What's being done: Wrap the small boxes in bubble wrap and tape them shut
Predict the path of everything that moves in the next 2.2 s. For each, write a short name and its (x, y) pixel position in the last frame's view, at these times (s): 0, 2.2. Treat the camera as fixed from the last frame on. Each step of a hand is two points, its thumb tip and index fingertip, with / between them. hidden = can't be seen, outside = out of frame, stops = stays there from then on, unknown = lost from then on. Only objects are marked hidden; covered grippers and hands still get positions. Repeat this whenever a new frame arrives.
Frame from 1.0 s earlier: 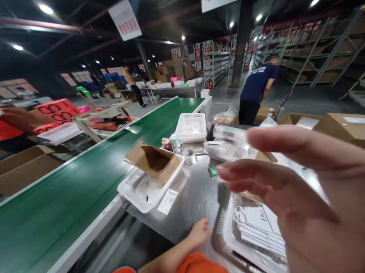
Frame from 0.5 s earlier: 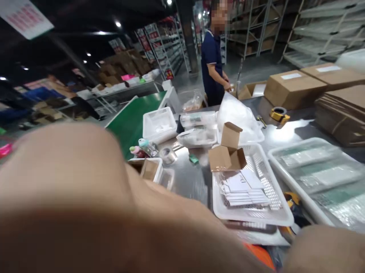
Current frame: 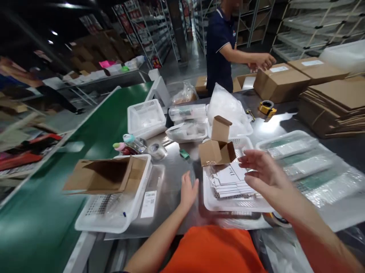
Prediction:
small open brown cardboard box: (217, 149) (172, 194)
stack of white Dior paper bags: (230, 180) (298, 198)
left hand: (197, 179)/(193, 172) (162, 212)/(163, 208)
right hand: (243, 177)/(246, 158) (308, 208)/(312, 200)

